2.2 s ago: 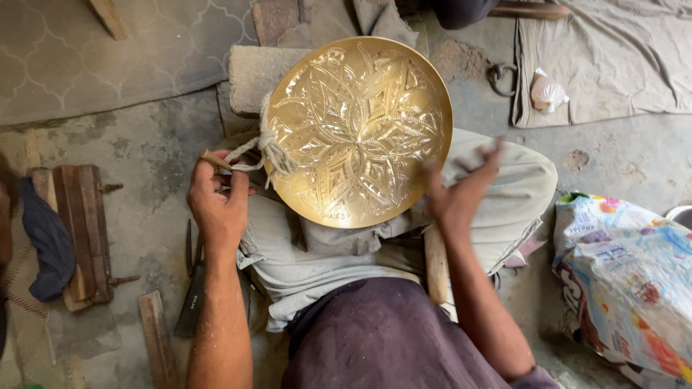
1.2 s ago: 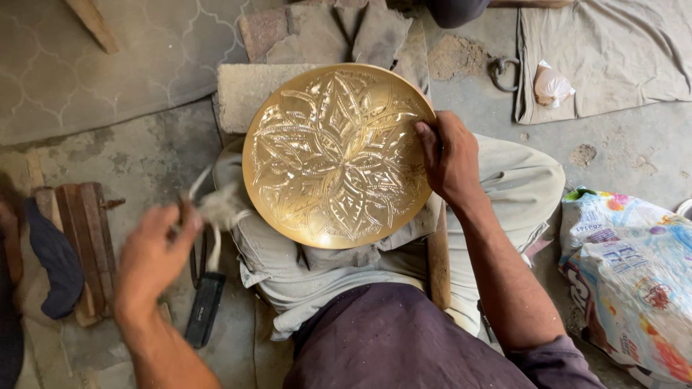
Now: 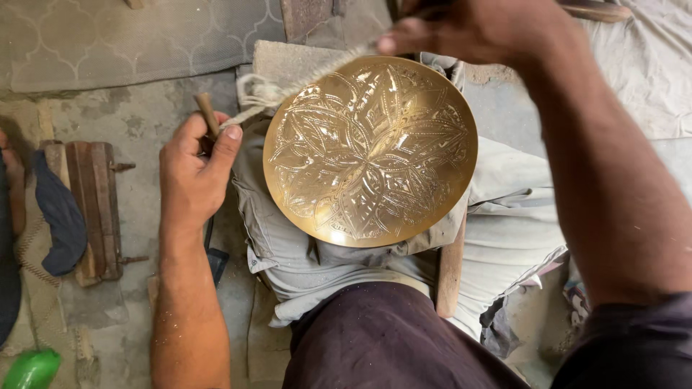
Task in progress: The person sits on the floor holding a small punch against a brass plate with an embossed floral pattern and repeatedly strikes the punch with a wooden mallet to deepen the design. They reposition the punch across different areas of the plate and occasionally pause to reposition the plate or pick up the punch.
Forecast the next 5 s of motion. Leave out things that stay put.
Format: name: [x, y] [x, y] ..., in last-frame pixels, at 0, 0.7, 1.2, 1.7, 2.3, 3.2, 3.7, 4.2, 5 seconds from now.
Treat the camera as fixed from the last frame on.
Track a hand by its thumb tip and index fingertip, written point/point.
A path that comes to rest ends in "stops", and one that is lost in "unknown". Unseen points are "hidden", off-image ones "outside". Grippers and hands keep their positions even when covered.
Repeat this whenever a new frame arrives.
small metal punch: [210, 119] [209, 226] [340, 190] [381, 179] [380, 180] [365, 177] [356, 176] [371, 176] [354, 167]
wooden mallet stick: [451, 265] [451, 265] [449, 276] [532, 175] [498, 175] [461, 166] [514, 154] [500, 142] [477, 122]
knotted white rope: [297, 84] [307, 123] stops
left hand: [235, 123]/[228, 121] [222, 212]/[214, 205] [353, 203]/[342, 175] [384, 193]/[386, 172] [383, 193]/[383, 176] [357, 196]/[349, 200] [368, 189]/[359, 173] [374, 179]/[373, 163] [368, 176]/[358, 165]
right hand: [373, 43]/[391, 33] [470, 83]/[493, 49] [435, 234]/[462, 200] [509, 227]/[531, 181] [511, 192]/[495, 159] [418, 174]/[410, 158] [528, 170]/[515, 142] [501, 139]/[479, 123] [486, 123]/[462, 113]

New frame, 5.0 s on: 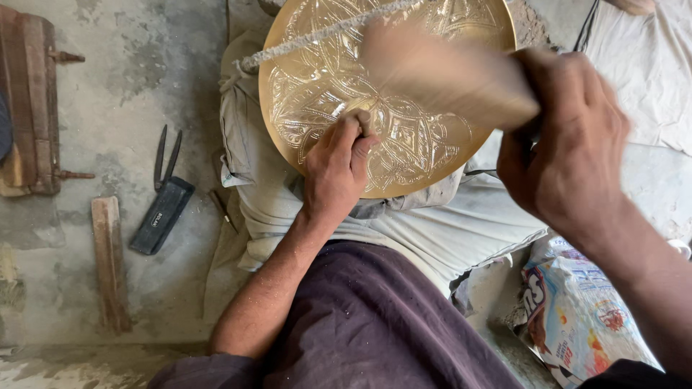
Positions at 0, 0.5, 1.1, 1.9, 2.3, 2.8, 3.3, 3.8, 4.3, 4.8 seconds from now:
small metal punch: [362, 121] [368, 130] [367, 120] [365, 127] [361, 118] [386, 116] [385, 117] [379, 111] [360, 115] [337, 148]
wooden mallet stick: [508, 95] [536, 108] [537, 69] [532, 96] [507, 82] [578, 107] [515, 139] [518, 119] [494, 89] [423, 94]
left hand: [376, 134]/[367, 120] [378, 136]/[374, 117] [379, 131]/[370, 121] [378, 130]/[366, 107] [376, 130]/[363, 125] [387, 126]/[389, 117] [380, 130]/[385, 115] [379, 130]/[380, 107] [372, 129]/[362, 118] [356, 137]/[341, 136]
right hand: [527, 95]/[505, 78] [538, 93]/[518, 64] [537, 88]/[550, 38] [533, 77]/[517, 62] [527, 91]/[519, 31] [534, 155]/[569, 151] [522, 159]/[534, 106] [527, 133]/[530, 92] [520, 107]/[523, 59] [452, 74]/[436, 35]

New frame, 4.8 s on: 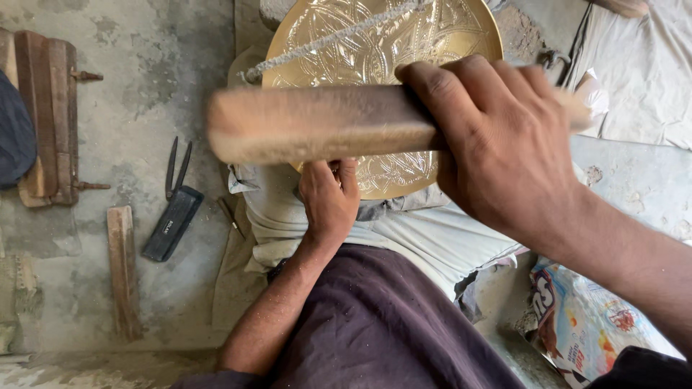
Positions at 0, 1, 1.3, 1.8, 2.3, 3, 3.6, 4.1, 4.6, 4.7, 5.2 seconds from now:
small metal punch: [335, 165] [354, 119] [371, 127] [357, 134] [352, 136] [350, 132] [350, 135] [352, 134] [352, 135] [355, 136] [384, 131]
wooden mallet stick: [405, 119] [522, 147] [540, 112] [518, 104] [513, 104] [470, 80] [476, 73] [476, 78] [477, 94] [517, 110] [519, 135]
left hand: [353, 154]/[339, 154] [370, 135]/[363, 119] [373, 144]/[372, 125] [368, 141]/[357, 123] [368, 144]/[352, 137] [368, 145]/[353, 137] [366, 148]/[353, 140] [368, 148]/[354, 140] [369, 149]/[355, 141] [370, 148]/[355, 141] [383, 149]/[385, 128]
right hand: [430, 101]/[414, 67] [535, 166]/[537, 126] [523, 146]/[552, 93] [502, 87]/[476, 63] [496, 88]/[479, 71] [493, 88]/[493, 40] [500, 88]/[499, 25] [493, 87]/[482, 59] [495, 97]/[480, 49] [496, 90]/[482, 79] [530, 163]/[541, 116]

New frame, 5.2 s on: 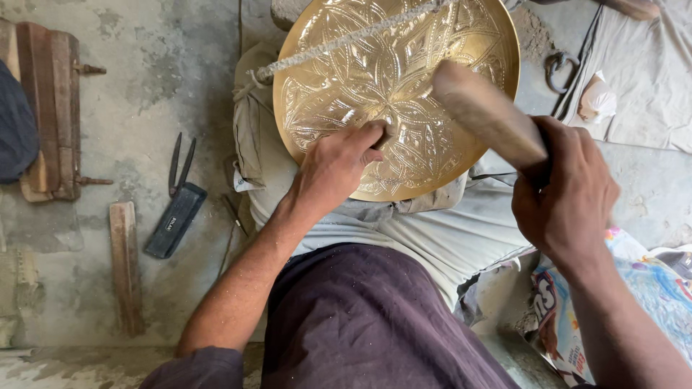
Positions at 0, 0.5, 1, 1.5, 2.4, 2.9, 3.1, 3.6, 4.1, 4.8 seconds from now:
embossed brass plate: [396, 85] [396, 85] [396, 85] [396, 85] [396, 85] [396, 85] [396, 85] [396, 85] [396, 85] [409, 93]
small metal punch: [385, 133] [383, 136] [372, 142] [367, 141] [359, 141] [360, 141] [362, 138] [356, 144] [221, 176] [296, 162]
wooden mallet stick: [519, 140] [504, 145] [512, 137] [522, 134] [529, 121] [525, 126] [529, 129] [519, 152] [468, 212] [468, 212]
left hand: [384, 151]/[386, 130] [376, 152]/[379, 136] [372, 155]/[373, 126] [366, 153]/[350, 144] [368, 155]/[355, 142] [370, 155]/[356, 143] [369, 153]/[358, 139] [365, 156]/[356, 142] [242, 175]/[225, 164] [315, 170]/[305, 164]
right hand: [529, 169]/[541, 123] [507, 152]/[504, 118] [507, 132]/[492, 109] [497, 126]/[471, 98] [513, 109]/[491, 89] [503, 116]/[492, 93] [500, 119]/[493, 100] [525, 158]/[517, 126] [489, 211]/[505, 197] [414, 164]/[512, 125]

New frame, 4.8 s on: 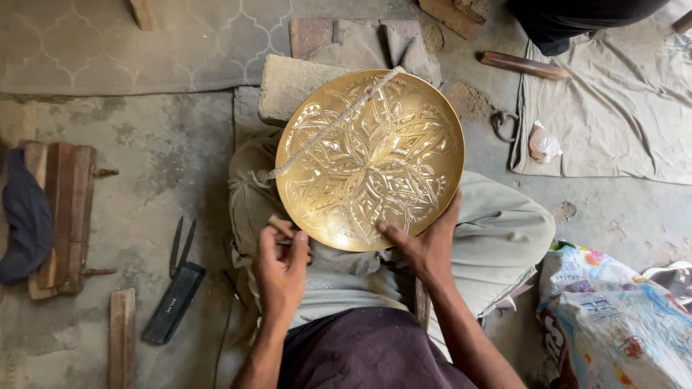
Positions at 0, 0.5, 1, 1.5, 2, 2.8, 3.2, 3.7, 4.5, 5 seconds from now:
embossed brass plate: [370, 160] [382, 151] stops
small metal punch: [284, 228] [328, 178] [355, 159] [358, 183] [363, 174] [372, 159] [370, 164] [371, 168] [372, 175] [376, 182]
wooden mallet stick: [423, 297] [426, 287] [524, 121] [514, 104] [500, 102] [485, 110] [455, 118] [451, 125] [425, 135] [472, 153]
left hand: [302, 233]/[293, 229] [347, 187]/[337, 178] [376, 161]/[365, 151] [376, 158]/[366, 161] [381, 164]/[371, 164] [391, 166]/[379, 166] [390, 170]/[380, 166] [387, 176]/[378, 173] [388, 182]/[381, 179] [391, 187]/[382, 182]
right hand: [387, 217]/[461, 175] [431, 220]/[416, 222] [496, 173]/[532, 128] [462, 117]/[445, 88] [458, 105]/[451, 76] [476, 109]/[480, 94] [480, 119]/[474, 96] [458, 129]/[457, 107] [451, 135]/[446, 127] [456, 145]/[451, 137]

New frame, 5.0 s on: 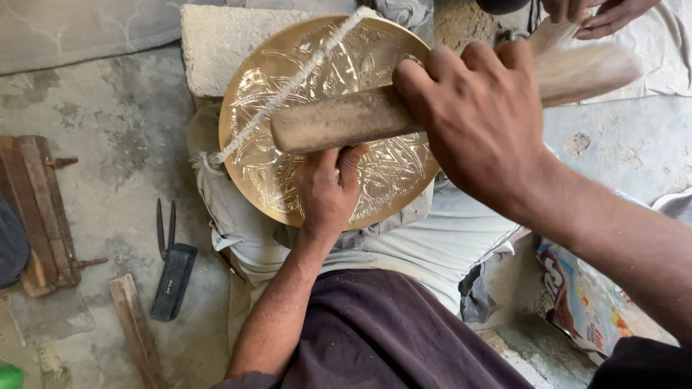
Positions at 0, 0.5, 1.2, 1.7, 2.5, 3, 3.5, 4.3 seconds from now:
small metal punch: [347, 141] [353, 148] [348, 147] [348, 147] [349, 155] hidden hidden [320, 135]
wooden mallet stick: [454, 102] [442, 107] [429, 109] [423, 107] [425, 119] [461, 136] [473, 162] [497, 130]
left hand: [364, 146]/[354, 141] [363, 147]/[354, 142] [359, 153]/[352, 147] [360, 156]/[353, 150] [358, 165]/[354, 156] [359, 168]/[353, 160] [342, 174]/[332, 166] [332, 138]/[323, 129]
right hand: [434, 92]/[427, 83] [443, 106]/[432, 83] [435, 112]/[442, 90] [439, 126]/[439, 101] [450, 133]/[446, 114] [446, 132]/[441, 109] [440, 154]/[441, 137] [509, 162]/[498, 91]

